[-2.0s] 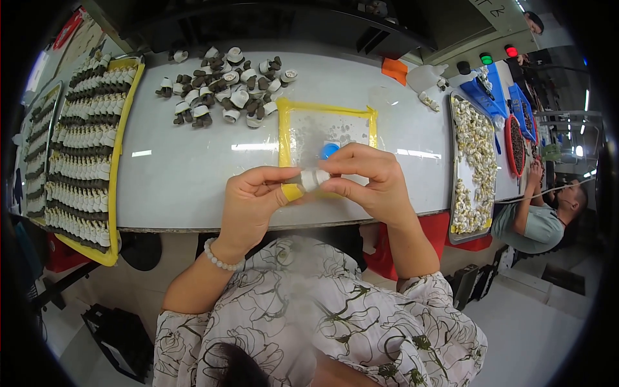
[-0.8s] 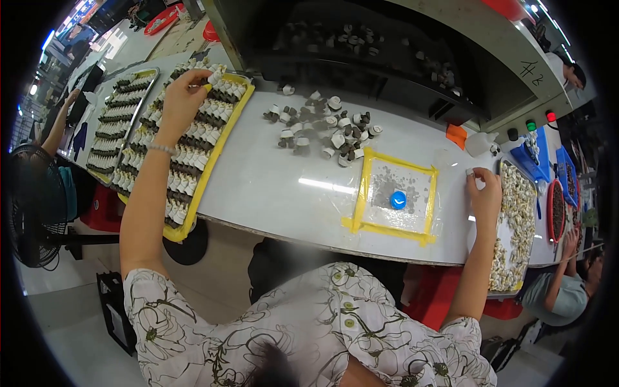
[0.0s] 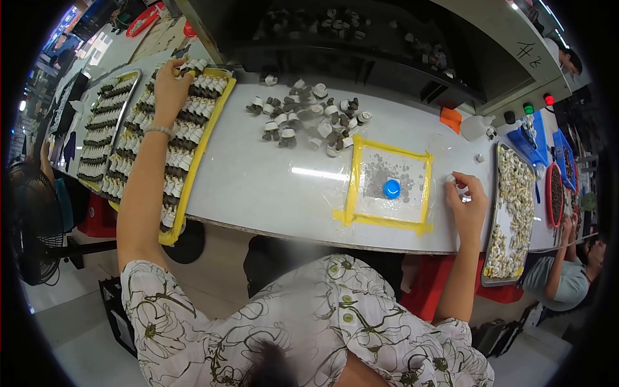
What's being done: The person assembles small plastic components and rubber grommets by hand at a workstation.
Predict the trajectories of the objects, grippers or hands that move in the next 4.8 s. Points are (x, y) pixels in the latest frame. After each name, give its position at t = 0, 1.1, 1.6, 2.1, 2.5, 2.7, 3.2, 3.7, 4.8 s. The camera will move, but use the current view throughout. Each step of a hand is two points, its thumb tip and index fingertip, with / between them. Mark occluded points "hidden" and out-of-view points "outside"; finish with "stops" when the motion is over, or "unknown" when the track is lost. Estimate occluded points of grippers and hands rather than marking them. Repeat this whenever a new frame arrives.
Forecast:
figurine lower half, white with dark legs: hidden (303, 187) (360, 200) (368, 206) (369, 209) (367, 209) (358, 206) (367, 216) (366, 220)
white and gold figurine upper half: (451, 179) (412, 189) (410, 191) (400, 201) (394, 203) (399, 207) (395, 210) (402, 218) (406, 229)
left hand: (188, 73)/(182, 64) (296, 203)/(303, 183) (347, 198)/(356, 187) (356, 209)/(361, 195) (356, 212)/(362, 200) (357, 211)/(362, 200) (352, 212)/(351, 193) (351, 223)/(361, 226) (354, 225)/(363, 221)
right hand: (451, 187)/(455, 176) (403, 194)/(401, 187) (402, 200)/(401, 184) (390, 214)/(389, 195) (383, 215)/(380, 199) (383, 216)/(379, 200) (469, 168)/(473, 154) (388, 227)/(387, 206) (377, 237)/(382, 212)

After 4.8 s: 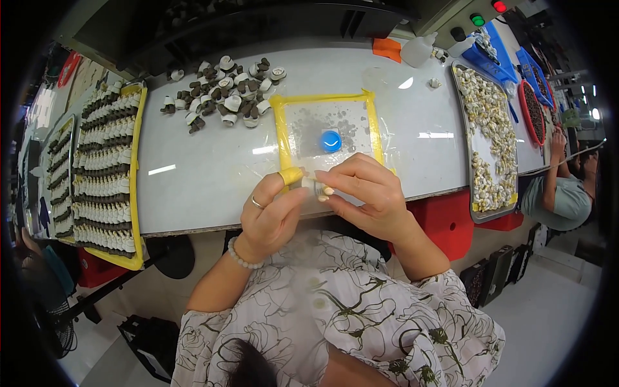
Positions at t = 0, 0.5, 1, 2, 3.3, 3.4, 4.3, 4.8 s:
figurine lower half, white with dark legs: (308, 186) (311, 194) (312, 194) (316, 192) (112, 126) (112, 104) hidden hidden
white and gold figurine upper half: (323, 191) (325, 200) (325, 198) (330, 197) (118, 117) (116, 97) hidden hidden
translucent glue squeeze bottle: (417, 50) (417, 50) (417, 50) (417, 50) (419, 54) (420, 56) (406, 139) (374, 153)
left hand: (298, 194)/(300, 189) (298, 198)/(305, 194) (302, 199)/(307, 194) (305, 204)/(310, 192) (110, 135)/(105, 123) (111, 115)/(107, 106) (126, 94)/(122, 91) (145, 138)/(142, 120)
right hand: (325, 201)/(314, 173) (328, 206)/(315, 183) (335, 201)/(318, 182) (335, 202)/(322, 178) (413, 55)/(417, 51) (412, 58)/(415, 52) (406, 142)/(400, 121) (372, 168)/(375, 142)

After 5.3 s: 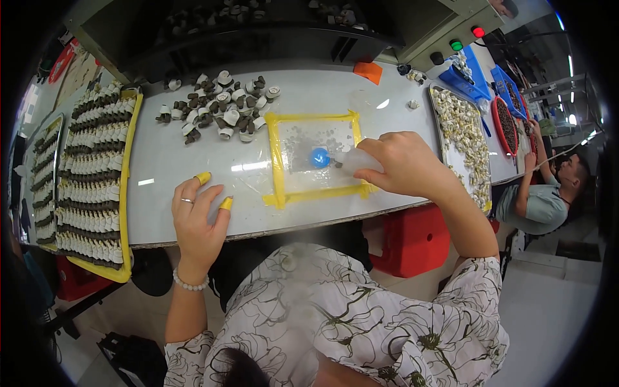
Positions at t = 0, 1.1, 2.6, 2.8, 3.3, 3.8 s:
translucent glue squeeze bottle: (360, 162) (381, 82) stops
figurine lower half, white with dark legs: hidden hidden (254, 178) (262, 181) (291, 179) (296, 181)
white and gold figurine upper half: (412, 104) hidden (335, 154) (326, 156) (321, 156) (320, 161)
left hand: (222, 207)/(217, 191) (216, 210)/(216, 192) (244, 177)/(248, 164) (252, 181)/(257, 168) (281, 185)/(282, 169) (287, 187)/(286, 170)
right hand: (364, 175)/(368, 153) (373, 89)/(382, 78) (342, 161)/(338, 146) (333, 164)/(327, 150) (330, 164)/(323, 151) (328, 173)/(320, 152)

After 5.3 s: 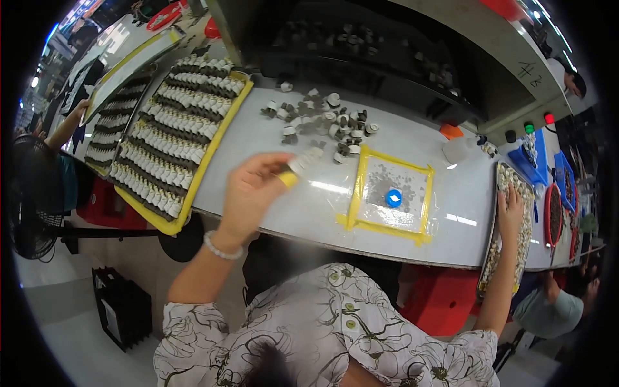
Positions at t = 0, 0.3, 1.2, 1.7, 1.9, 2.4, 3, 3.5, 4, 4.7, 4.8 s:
figurine lower half, white with dark legs: (297, 166) (221, 83) hidden hidden hidden hidden hidden hidden hidden hidden hidden
white and gold figurine upper half: (311, 156) (230, 76) hidden hidden hidden hidden hidden hidden hidden hidden hidden
yellow-edged tray filled with rows of figurines: (181, 138) (181, 138) (181, 138) (171, 146) (171, 139) (170, 143) (152, 141) (153, 176) (123, 111) stops
empty metal tray with white liner and yellow tape: (131, 70) (131, 70) (131, 70) (131, 70) (131, 70) (150, 44) (101, 37) (107, 89) (163, 136) (159, 127) (160, 126)
left hand: (286, 178)/(289, 156) (218, 93)/(221, 80) (114, 205)/(113, 203) (153, 208)/(156, 198) (157, 211)/(159, 202) (159, 221)/(162, 213) (140, 207)/(143, 198) (129, 185)/(132, 178) (101, 172)/(113, 168) (145, 164)/(159, 173) (146, 160)/(161, 173)
right hand: (500, 196)/(509, 184) (502, 203)/(508, 199) (510, 184)/(516, 172) (226, 68)/(229, 64) (195, 30)/(204, 36) (196, 37)/(197, 41) (175, 4)/(171, 12) (234, 16)/(220, 22) (258, 79)/(245, 83) (237, 81)/(238, 84) (228, 93)/(231, 90)

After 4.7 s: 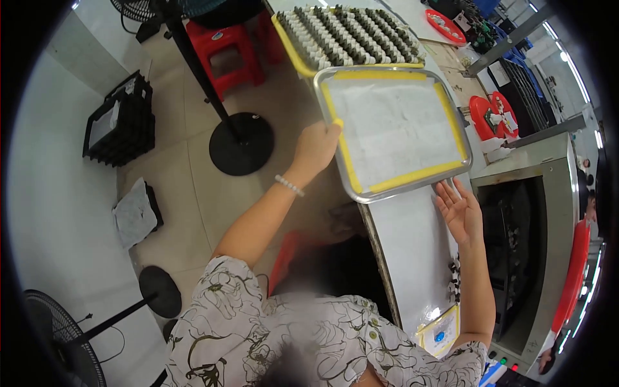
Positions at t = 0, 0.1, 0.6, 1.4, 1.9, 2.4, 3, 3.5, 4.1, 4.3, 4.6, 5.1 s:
small white and dark figurine: (254, 117) (254, 117) (254, 117) (254, 117) (254, 117) (254, 117) (254, 117) (255, 124) (191, 154) (212, 74) (324, 43) (318, 31)
left hand: (336, 122)/(329, 137) (341, 121)/(330, 139) (335, 129)/(330, 127) (341, 149)/(328, 137) (275, 224)/(272, 220) (260, 223)/(260, 220) (236, 234)/(231, 227) (230, 227)/(227, 222) (235, 223)/(232, 223) (239, 221)/(235, 222) (241, 225)/(237, 224) (281, 246)/(276, 240)
right hand: (460, 186)/(451, 178) (452, 192)/(447, 180) (349, 228)/(343, 220) (353, 225)/(352, 223) (368, 232)/(361, 230) (356, 229)/(349, 227) (264, 138)/(265, 132) (261, 122)/(263, 118) (212, 158)/(211, 141) (237, 77)/(236, 61) (325, 42)/(327, 34) (328, 39)/(332, 29)

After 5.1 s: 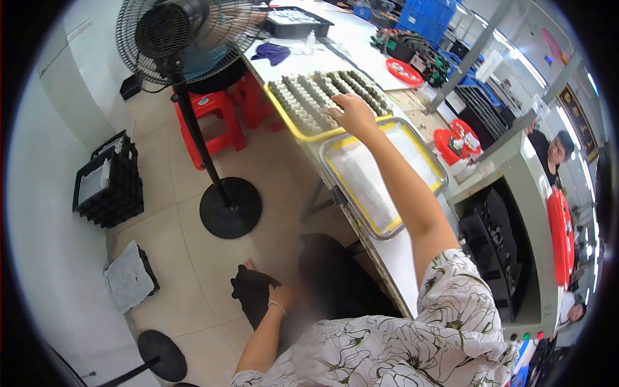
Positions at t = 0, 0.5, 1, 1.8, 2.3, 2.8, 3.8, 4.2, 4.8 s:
left hand: (296, 297)/(290, 292) (301, 300)/(294, 295) (314, 305)/(311, 302) (363, 335)/(362, 328) (417, 310)/(432, 298) (411, 315)/(425, 297) (412, 309)/(424, 296) stops
right hand: (333, 111)/(334, 102) (414, 354)/(421, 337) (430, 358)/(427, 343) (431, 356)/(430, 339) (424, 359)/(426, 344) (419, 362)/(421, 348) (477, 370)/(484, 369) (476, 371)/(483, 369) (485, 359)/(489, 358)

